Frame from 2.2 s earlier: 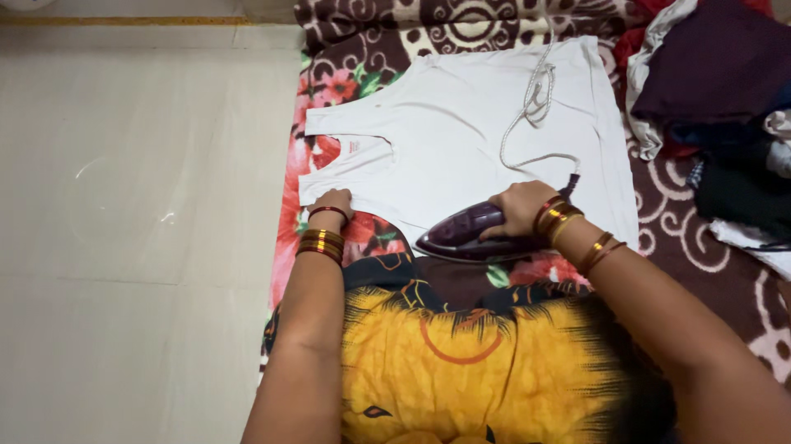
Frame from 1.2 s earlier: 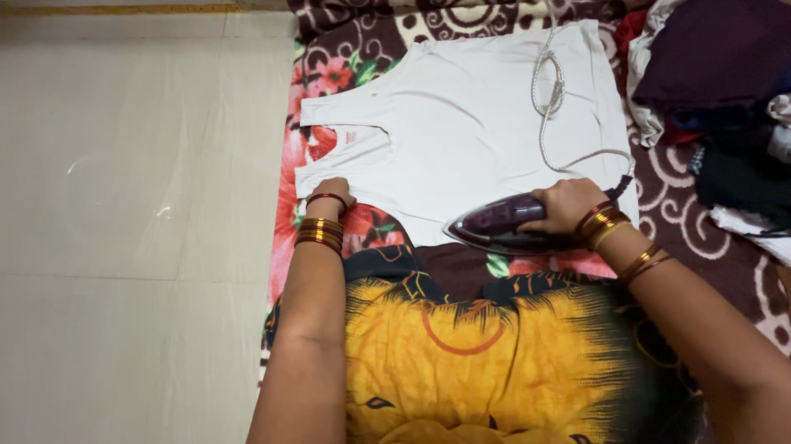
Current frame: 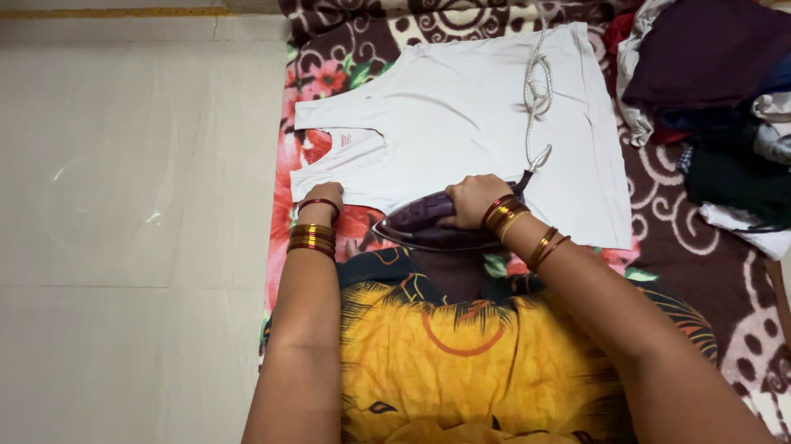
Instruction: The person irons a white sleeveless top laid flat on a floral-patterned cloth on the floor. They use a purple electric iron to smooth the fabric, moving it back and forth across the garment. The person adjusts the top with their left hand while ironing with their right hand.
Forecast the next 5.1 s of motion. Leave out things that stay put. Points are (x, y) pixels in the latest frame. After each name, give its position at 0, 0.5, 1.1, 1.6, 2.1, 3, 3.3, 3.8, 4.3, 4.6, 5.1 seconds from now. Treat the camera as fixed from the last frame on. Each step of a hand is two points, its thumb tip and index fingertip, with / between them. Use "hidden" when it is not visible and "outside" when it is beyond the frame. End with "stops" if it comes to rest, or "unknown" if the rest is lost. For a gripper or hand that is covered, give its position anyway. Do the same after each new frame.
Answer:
purple electric iron: (435, 222) (516, 224) (591, 229) (603, 233) (556, 222) (602, 169) (612, 153) (616, 173) (630, 215) (634, 229) (618, 205)
left hand: (334, 194)/(339, 193) (334, 196)/(339, 193) (344, 202)/(344, 196) (350, 206)/(345, 197) (355, 201)/(350, 192) (382, 215)/(381, 200) (387, 217)/(383, 199) (385, 214)/(367, 185) (384, 209)/(368, 181) (385, 209)/(369, 180) (415, 231)/(405, 171)
right hand: (438, 225)/(459, 203) (535, 222)/(543, 205) (624, 229)/(631, 210) (622, 238)/(638, 210) (566, 230)/(588, 203) (604, 160)/(647, 153) (613, 141)/(658, 140) (630, 169)/(660, 161) (649, 217)/(669, 203) (648, 237)/(675, 213) (626, 201)/(667, 187)

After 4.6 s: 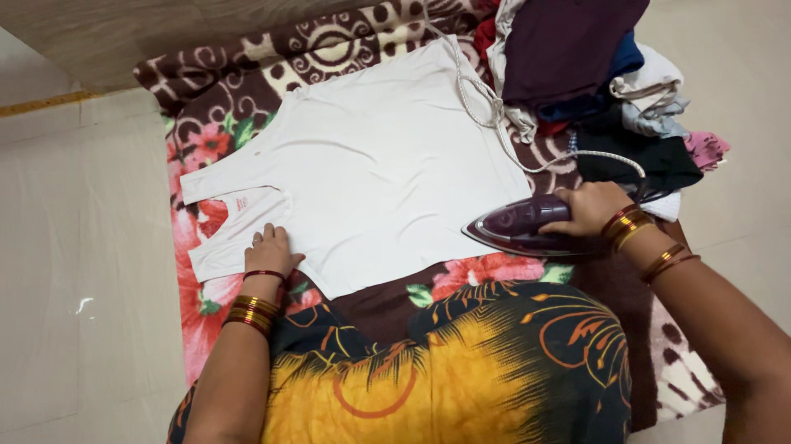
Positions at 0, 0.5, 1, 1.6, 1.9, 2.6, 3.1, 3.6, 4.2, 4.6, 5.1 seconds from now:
purple electric iron: (534, 227) (514, 208) (503, 173) (484, 146) (482, 154) (478, 217) (470, 220) (441, 184) (419, 138) (414, 141) (418, 187)
left hand: (302, 259)/(279, 234) (336, 275)/(313, 218) (335, 279)/(315, 221) (334, 281)/(314, 223) (333, 283)/(314, 222) (346, 275)/(331, 229) (405, 305)/(414, 271) (413, 282)/(410, 278) (424, 287)/(420, 284) (427, 295)/(421, 293) (425, 300)/(421, 292)
right hand: (545, 233)/(564, 204) (518, 204)/(551, 183) (500, 161)/(539, 155) (478, 119)/(515, 126) (478, 128)/(509, 136) (476, 211)/(509, 200) (469, 218)/(503, 201) (438, 173)/(477, 158) (409, 121)/(451, 116) (405, 129)/(444, 121) (418, 184)/(446, 167)

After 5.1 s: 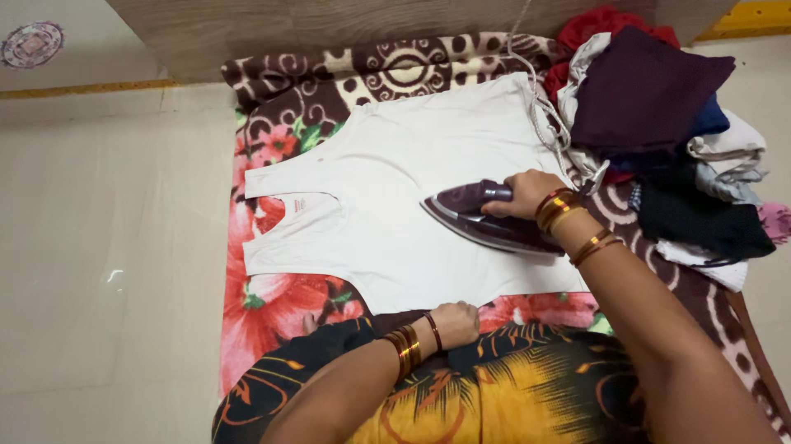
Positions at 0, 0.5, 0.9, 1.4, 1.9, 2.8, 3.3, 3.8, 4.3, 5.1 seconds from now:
purple electric iron: (482, 216) (480, 249) (474, 233) (450, 184) (452, 148) (526, 149) (537, 176) (533, 215) (531, 205) (523, 135)
left hand: (466, 329)/(463, 320) (461, 317)/(460, 315) (365, 251)/(354, 218) (342, 266)/(316, 202) stops
right hand: (485, 213)/(512, 200) (484, 254)/(510, 229) (474, 232)/(510, 214) (447, 175)/(484, 163) (445, 133)/(485, 132) (527, 123)/(565, 133) (534, 151)/(575, 156) (532, 200)/(569, 200) (546, 186)/(578, 189) (533, 104)/(560, 106)

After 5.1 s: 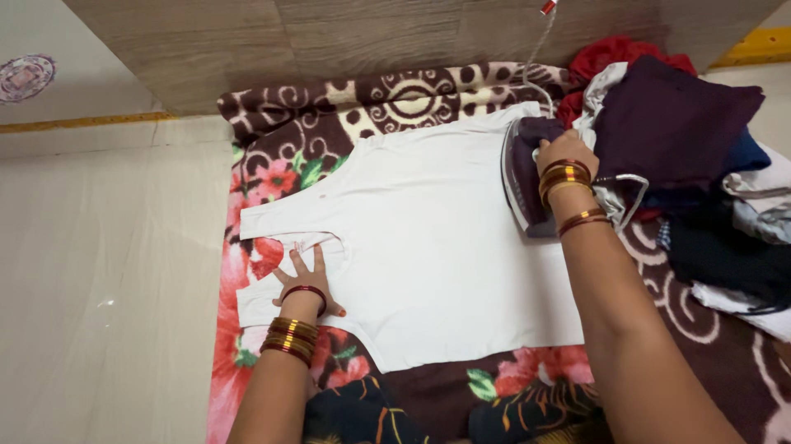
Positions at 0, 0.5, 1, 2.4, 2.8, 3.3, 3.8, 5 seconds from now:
purple electric iron: (531, 173) (522, 154) (512, 172) (453, 173) (441, 181) (438, 207) (428, 177) (429, 198)
right hand: (542, 141)/(570, 143) (533, 119)/(562, 120) (516, 150)/(547, 139) (450, 142)/(479, 142) (440, 161)/(467, 152) (442, 193)/(472, 175) (428, 155)/(459, 146) (428, 185)/(458, 170)

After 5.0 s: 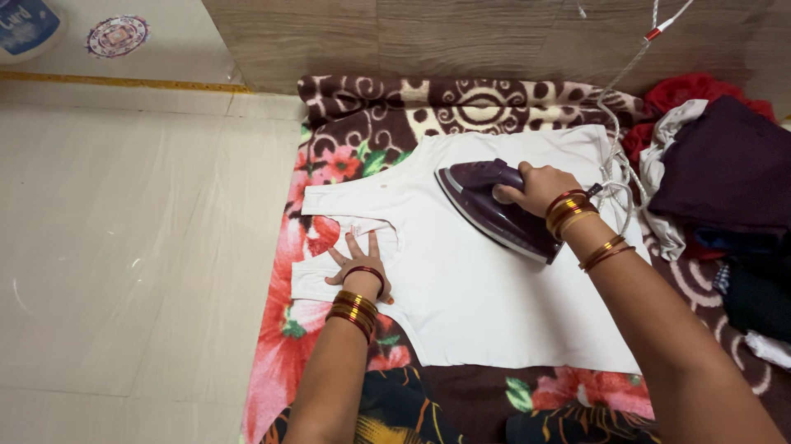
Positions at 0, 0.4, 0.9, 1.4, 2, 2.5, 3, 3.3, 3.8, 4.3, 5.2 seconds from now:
purple electric iron: (492, 205) (471, 187) (461, 171) (463, 200) (449, 201) (432, 206) (460, 212) (439, 208) (408, 199) (450, 201) (450, 200)
left hand: (390, 302)/(370, 230) (393, 303)/(369, 229) (392, 304)/(368, 230) (382, 300)/(359, 231) (314, 273)/(292, 272) (300, 276)/(290, 272) (295, 272)/(290, 275) (296, 275)/(292, 276) (299, 272)/(294, 273) (320, 206)/(309, 194) (321, 203)/(314, 191)
right hand: (496, 191)/(526, 181) (477, 169)/(504, 160) (460, 150)/(489, 144) (464, 185)/(493, 174) (450, 191)/(479, 177) (432, 195)/(461, 181) (473, 202)/(488, 186) (455, 196)/(462, 176) (415, 189)/(432, 170) (471, 186)/(476, 172) (471, 187)/(475, 169)

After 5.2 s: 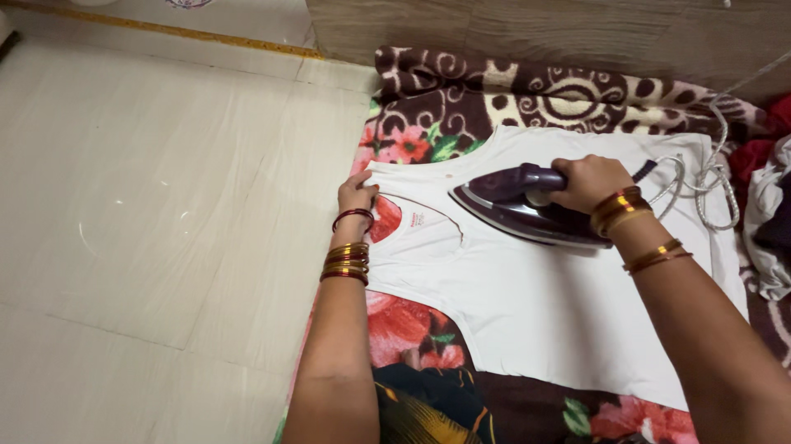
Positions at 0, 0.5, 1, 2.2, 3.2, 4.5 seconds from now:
purple electric iron: (522, 205) (466, 191) (433, 184) (538, 268) (439, 255) (506, 311)
left hand: (377, 188)/(371, 173) (374, 187)/(372, 172) (363, 190)/(357, 183) (352, 262)/(339, 261) (350, 261)/(333, 266) (344, 256)/(332, 259)
right hand: (550, 195)/(556, 175) (476, 183)/(497, 165) (439, 180)/(460, 158) (573, 265)/(583, 248) (450, 248)/(476, 231) (522, 316)/(545, 288)

